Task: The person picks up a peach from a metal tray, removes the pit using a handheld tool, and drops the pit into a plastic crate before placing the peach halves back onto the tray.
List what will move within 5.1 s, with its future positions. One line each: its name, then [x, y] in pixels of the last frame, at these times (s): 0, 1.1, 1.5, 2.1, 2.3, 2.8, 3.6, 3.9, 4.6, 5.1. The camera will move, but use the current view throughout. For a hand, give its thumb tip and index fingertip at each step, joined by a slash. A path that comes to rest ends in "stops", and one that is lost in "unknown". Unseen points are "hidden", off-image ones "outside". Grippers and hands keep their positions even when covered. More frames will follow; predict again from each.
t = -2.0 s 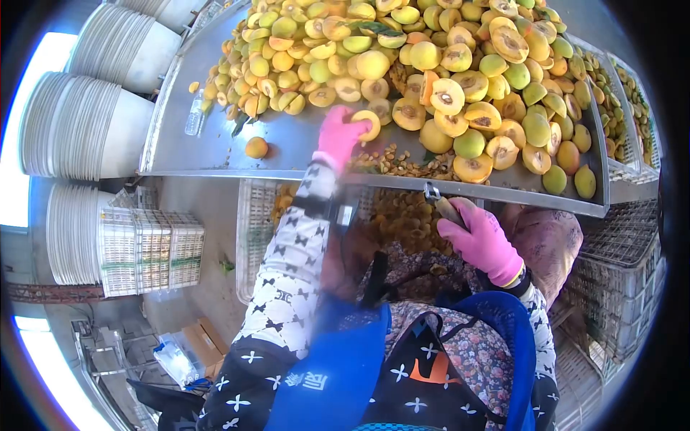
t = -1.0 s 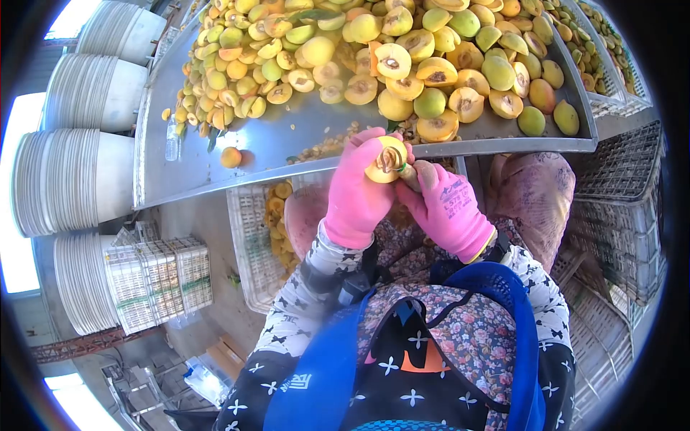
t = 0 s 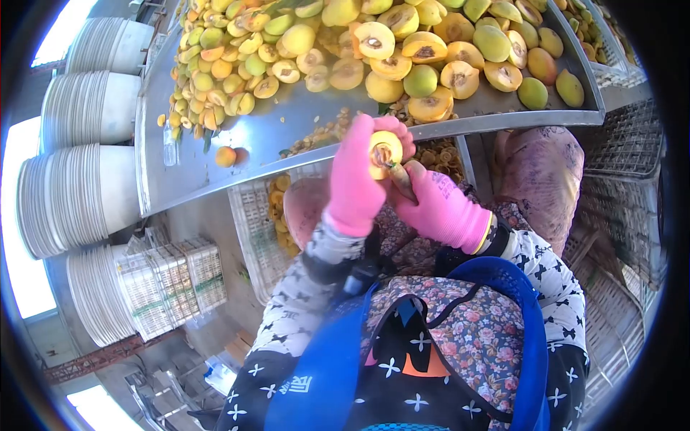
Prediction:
metal pitting tool: [398, 176] [386, 197] [430, 156] [413, 168] [382, 162] [391, 177] [389, 212] [413, 172] [416, 122] [425, 120]
yellow peach half: [384, 153] [321, 170] hidden hidden hidden hidden hidden hidden hidden hidden
yellow peach half: [317, 79] [317, 79] [317, 79] [298, 139] [346, 156] [366, 158] [346, 172] hidden hidden hidden
yellow peach half: [346, 73] [346, 73] [346, 73] [346, 73] [346, 73] [346, 73] [346, 73] [346, 73] [387, 139] [398, 147]
left hand: [365, 117]/[386, 124] [308, 138]/[338, 149] [291, 90]/[295, 92] [288, 130]/[302, 108] [333, 139]/[349, 116] [366, 144]/[375, 123] [349, 133]/[361, 151] [274, 143]/[278, 131] [378, 143]/[386, 116] [395, 140]/[404, 121]
right hand: [396, 200]/[406, 181] [395, 235]/[397, 232] [424, 173]/[436, 160] [420, 199]/[425, 181] [385, 187]/[389, 155] [394, 202]/[402, 182] [399, 247]/[398, 244] [419, 190]/[431, 175] [399, 158]/[411, 140] [410, 147]/[419, 119]

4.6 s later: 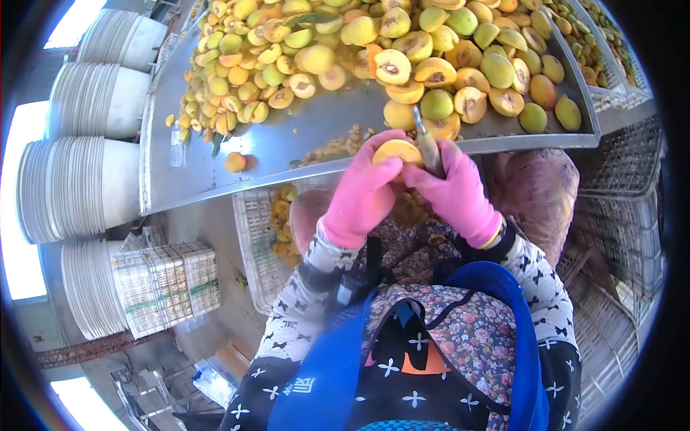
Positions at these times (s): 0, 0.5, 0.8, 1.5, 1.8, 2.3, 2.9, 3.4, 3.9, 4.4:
metal pitting tool: [426, 142] [434, 141] [422, 163] [408, 185] [401, 193] [407, 195] [427, 178] [437, 181] [403, 188] [403, 211]
yellow peach half: [397, 156] [407, 164] [375, 156] [386, 165] [388, 166] [402, 166] hidden hidden hidden hidden
yellow peach half: [303, 85] [303, 85] [303, 85] [303, 85] [303, 85] [303, 85] [303, 85] [305, 95] [375, 178] [381, 216]
left hand: [392, 159]/[399, 135] [407, 157]/[416, 140] [363, 142]/[374, 125] [380, 144]/[390, 135] [363, 132]/[391, 140] [386, 124]/[417, 150] [268, 116]/[269, 110] [320, 99]/[303, 90] [394, 183]/[372, 148] [380, 198]/[384, 179]
right hand: [408, 174]/[420, 158] [420, 164]/[428, 139] [419, 199]/[423, 170] [401, 205]/[413, 192] [398, 211]/[407, 198] [407, 232]/[407, 229] [431, 192]/[440, 179] [442, 202]/[451, 185] [402, 207]/[410, 187] [396, 227]/[406, 219]

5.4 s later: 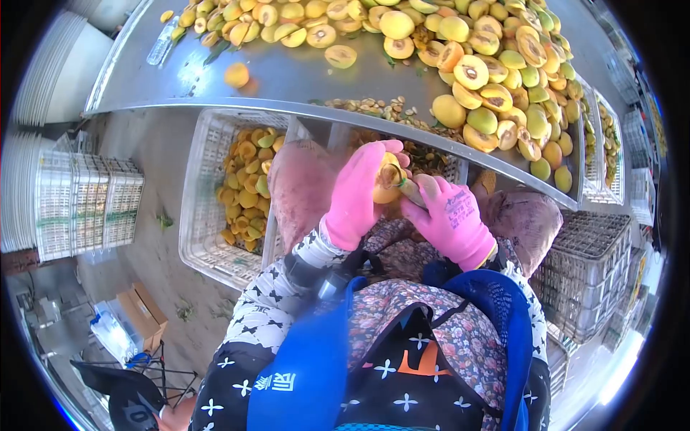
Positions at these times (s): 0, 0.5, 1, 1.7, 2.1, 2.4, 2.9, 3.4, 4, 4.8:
metal pitting tool: [410, 189] [406, 196] [414, 206] [422, 226] [427, 223] [445, 204] [459, 175] [444, 198] [447, 188] [441, 222]
yellow peach half: [387, 179] [398, 182] [417, 179] [325, 175] hidden hidden hidden hidden hidden hidden
yellow peach half: [448, 111] [448, 111] [448, 111] [448, 111] [451, 108] [406, 84] [441, 156] [445, 157] [439, 167] [351, 155]
left hand: [391, 172]/[395, 148] [400, 158]/[409, 153] [411, 131]/[431, 158] [329, 153]/[333, 157] [458, 124]/[441, 78] [424, 88]/[405, 62] [449, 133]/[457, 132] [454, 133]/[454, 129] [459, 154]/[457, 142] [377, 153]/[379, 142]
right hand: [402, 206]/[413, 190] [406, 219]/[412, 203] [407, 235]/[408, 238] [429, 257]/[429, 257] [431, 244]/[434, 230] [449, 226]/[453, 215] [452, 193]/[468, 184] [448, 209]/[460, 198] [442, 207]/[455, 197] [447, 247]/[442, 239]

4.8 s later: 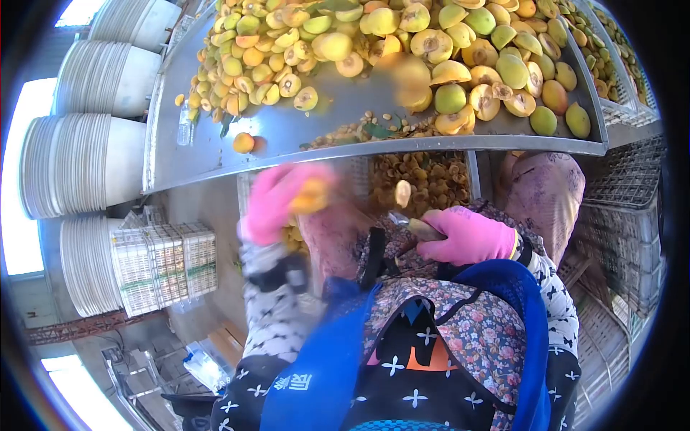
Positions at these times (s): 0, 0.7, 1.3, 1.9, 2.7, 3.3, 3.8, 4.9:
metal pitting tool: [415, 226] [425, 227] [436, 191] [463, 113] [402, 186] [397, 198] [404, 191] [409, 187]
yellow peach half: [455, 121] [407, 122] [417, 116] [420, 139] [379, 169] [381, 180] [394, 163] [400, 156]
left hand: [322, 189]/[328, 176] [386, 130]/[388, 117] [422, 124]/[407, 95] [406, 133]/[395, 86] [375, 144]/[383, 120] [387, 147]/[398, 147] [374, 137]/[392, 137] [356, 130]/[399, 128]
right hand: [422, 251]/[425, 242] [433, 248]/[439, 230] [440, 215]/[445, 206] [438, 130]/[436, 127] [400, 208]/[411, 192] [397, 222]/[406, 205] [400, 209]/[413, 204] [405, 205]/[415, 188]

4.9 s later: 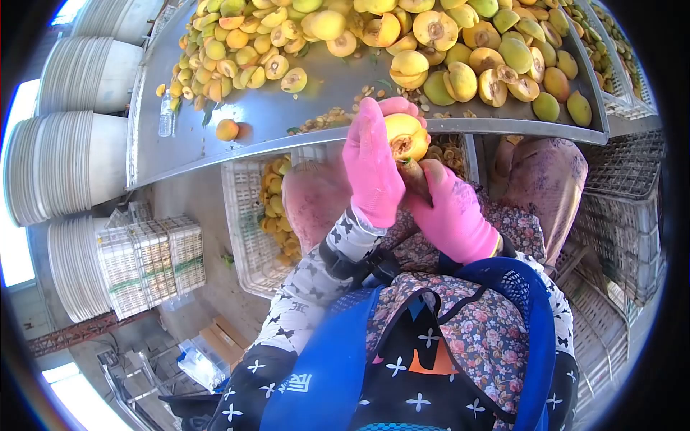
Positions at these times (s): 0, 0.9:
metal pitting tool: [412, 172] [411, 218]
yellow peach half: [403, 138] [261, 201]
left hand: [359, 108]/[404, 108] [253, 175]/[269, 171]
right hand: [408, 191]/[419, 173] [423, 237]/[432, 224]

